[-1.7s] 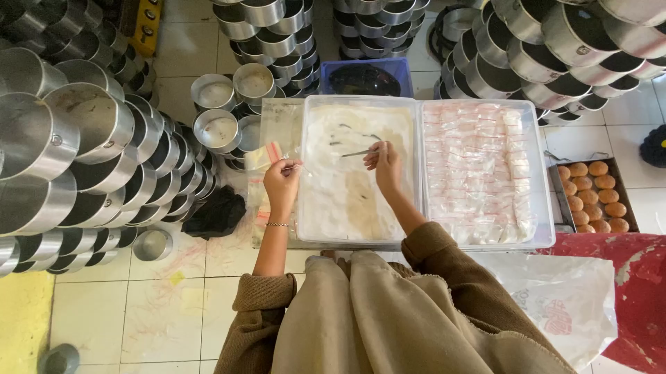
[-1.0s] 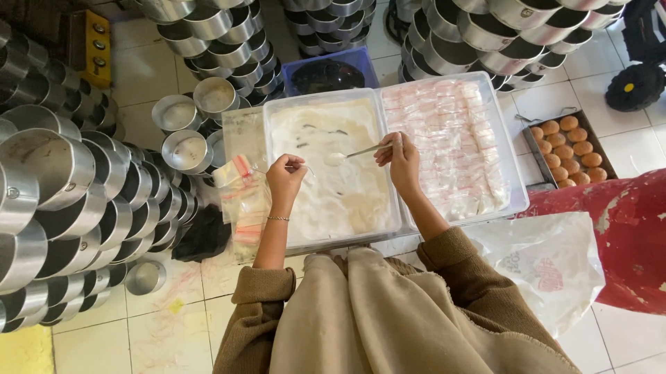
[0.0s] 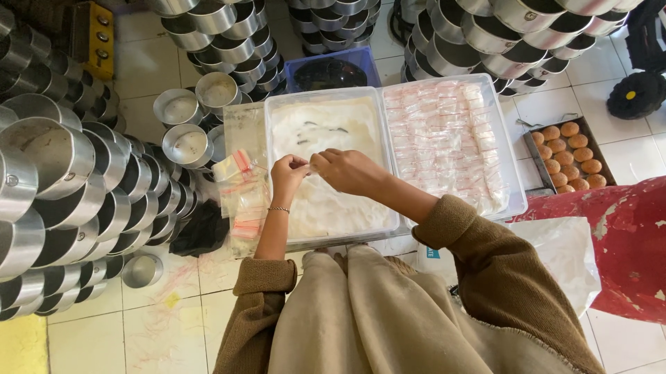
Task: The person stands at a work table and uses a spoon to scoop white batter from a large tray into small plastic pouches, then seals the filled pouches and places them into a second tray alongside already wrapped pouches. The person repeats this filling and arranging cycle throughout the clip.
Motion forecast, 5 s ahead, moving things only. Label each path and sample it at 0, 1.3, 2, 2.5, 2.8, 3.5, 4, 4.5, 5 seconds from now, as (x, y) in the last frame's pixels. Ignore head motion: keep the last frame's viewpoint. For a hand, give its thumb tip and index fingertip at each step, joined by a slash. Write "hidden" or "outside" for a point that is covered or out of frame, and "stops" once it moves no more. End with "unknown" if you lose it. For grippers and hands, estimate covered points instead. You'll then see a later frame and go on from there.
small clear zip pouch: (309, 172) (335, 175) (364, 183) (410, 184) (437, 181) (443, 153) (430, 155) (423, 146) hidden
left hand: (312, 166)/(306, 165) (327, 164)/(329, 163) (360, 172)/(357, 175) (412, 175)/(410, 171) (429, 168)/(436, 164) (424, 157)/(430, 158) (418, 154)/(423, 146) (395, 153)/(398, 145) (268, 184)/(269, 174)
right hand: (322, 168)/(323, 165) (344, 183)/(351, 166) (372, 172)/(373, 172) (418, 177)/(417, 177) (441, 182)/(441, 181) (455, 151)/(458, 151) (433, 158)/(441, 152) (451, 136)/(463, 120) (306, 169)/(307, 164)

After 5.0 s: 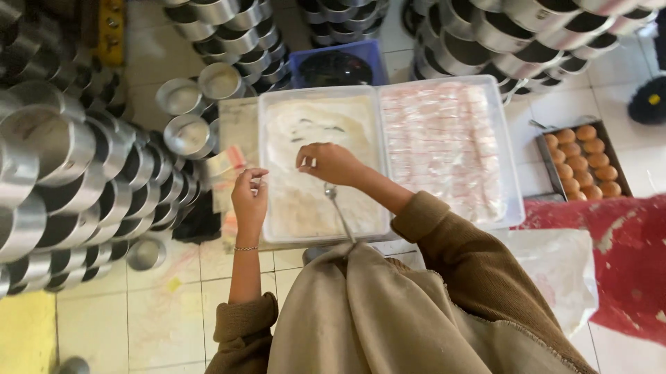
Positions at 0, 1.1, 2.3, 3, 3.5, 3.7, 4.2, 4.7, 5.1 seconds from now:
metal spoon: (339, 211) (339, 211) (339, 211) (339, 211) (339, 211) (339, 211) (326, 206) (332, 182) (314, 185)
small clear zip pouch: hidden hidden (271, 203) (316, 202) (326, 188) (327, 184) (290, 188) (265, 191) (264, 194)
left hand: (264, 183)/(265, 172) (212, 243)/(213, 239) (274, 198)/(265, 203) (314, 198)/(316, 197) (326, 193)/(316, 197) (325, 192)/(318, 177) (292, 182)/(289, 180) (262, 189)/(261, 183) (262, 191)/(258, 192)
right hand: (302, 169)/(302, 165) (247, 188)/(238, 182) (280, 199)/(286, 196) (319, 204)/(322, 205) (333, 190)/(339, 190) (329, 194)/(335, 194) (326, 218)/(334, 210) (341, 179)/(341, 175) (322, 178)/(315, 183)

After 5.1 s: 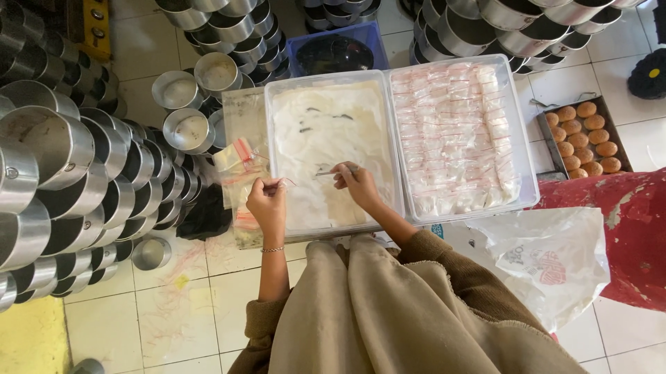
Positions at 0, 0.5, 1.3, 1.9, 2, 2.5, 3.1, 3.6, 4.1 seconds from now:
metal spoon: (333, 172) (355, 167) (343, 162) (306, 169) (306, 167) (318, 167) (346, 179) (347, 172) (347, 166)
small clear zip pouch: (284, 185) (297, 177) (308, 171) (310, 174) (310, 174) (307, 175) (287, 178) (287, 177) (297, 175)
left hand: (282, 182)/(278, 183) (293, 173)/(289, 175) (311, 169)/(308, 169) (316, 166)/(311, 166) (318, 166)/(312, 169) (307, 170)/(303, 167) (284, 176)/(285, 172) (286, 176)/(283, 172) (295, 173)/(292, 172)
right hand: (340, 166)/(332, 171) (375, 156)/(366, 165) (363, 146)/(357, 158) (314, 166)/(320, 164) (313, 169)/(320, 166) (319, 161)/(324, 161) (362, 167)/(356, 178) (381, 153)/(369, 166) (388, 148)/(374, 163)

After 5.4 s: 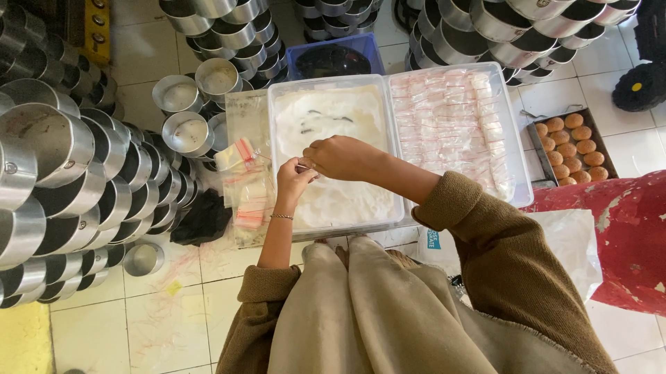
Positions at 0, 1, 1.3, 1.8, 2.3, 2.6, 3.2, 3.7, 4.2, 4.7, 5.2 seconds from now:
metal spoon: (306, 166) (360, 191) stops
small clear zip pouch: (311, 176) (339, 171) (345, 174) (351, 179) (356, 174) (376, 176) (465, 161) (462, 153) (452, 151) (452, 152) hidden
left hand: (314, 170)/(312, 166) (335, 165)/(336, 165) (338, 166)/(342, 167) (346, 174)/(347, 173) (350, 171)/(349, 171) (367, 168)/(367, 168) (443, 157)/(445, 153) (438, 154)/(448, 151) (444, 154)/(447, 141) (437, 154)/(442, 147) (319, 151)/(322, 144)
right hand: (318, 166)/(318, 161) (357, 190)/(364, 174) (356, 179)/(358, 174) (360, 173)/(362, 170) (364, 171)/(366, 166) (379, 171)/(381, 170) (475, 157)/(473, 155) (463, 146)/(465, 146) (451, 153)/(456, 151) (466, 139)/(468, 133) (369, 135)/(365, 132)

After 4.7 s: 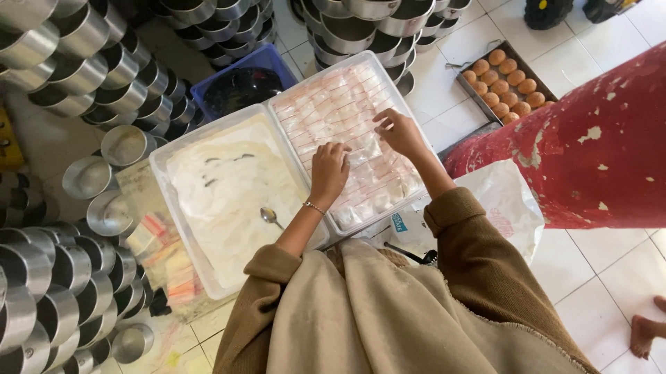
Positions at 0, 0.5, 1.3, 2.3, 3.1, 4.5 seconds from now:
small clear zip pouch: hidden hidden hidden (222, 251) (270, 221) (262, 217)
left hand: (347, 158)/(348, 150) (228, 202)/(227, 194) (181, 306)/(177, 299) (216, 254)/(219, 253) (266, 226)/(265, 221) (263, 226)/(258, 222)
right hand: (374, 130)/(375, 123) (271, 167)/(267, 165) (198, 254)/(184, 262) (204, 240)/(195, 227) (269, 231)/(275, 226) (266, 230)/(268, 222)

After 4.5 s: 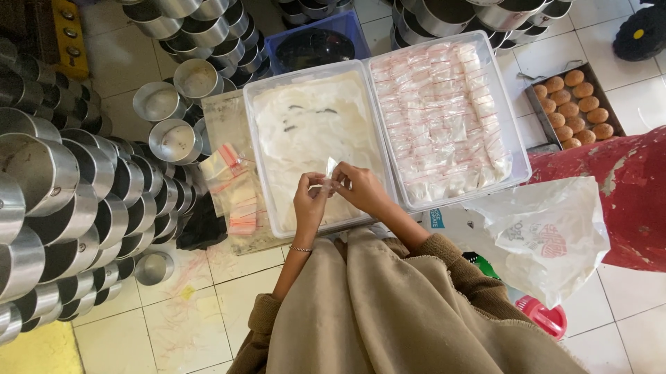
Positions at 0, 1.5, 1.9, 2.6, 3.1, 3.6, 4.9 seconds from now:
metal spoon: hidden hidden hidden (351, 193) (340, 174) (322, 165) (336, 161)
small clear zip pouch: (330, 172) (334, 182) (332, 181) (303, 184) (280, 187) (273, 191) (286, 171)
left hand: (328, 182)/(324, 177) (332, 184)/(324, 183) (329, 186)/(327, 175) (302, 177)/(300, 174) (277, 181)/(274, 185) (269, 189)/(268, 186) (284, 170)/(279, 167)
right hand: (333, 185)/(337, 178) (334, 184)/(342, 180) (335, 183)/(342, 179) (358, 210)/(367, 197) (346, 176)/(346, 174) (343, 155)/(333, 163) (370, 147)/(357, 157)

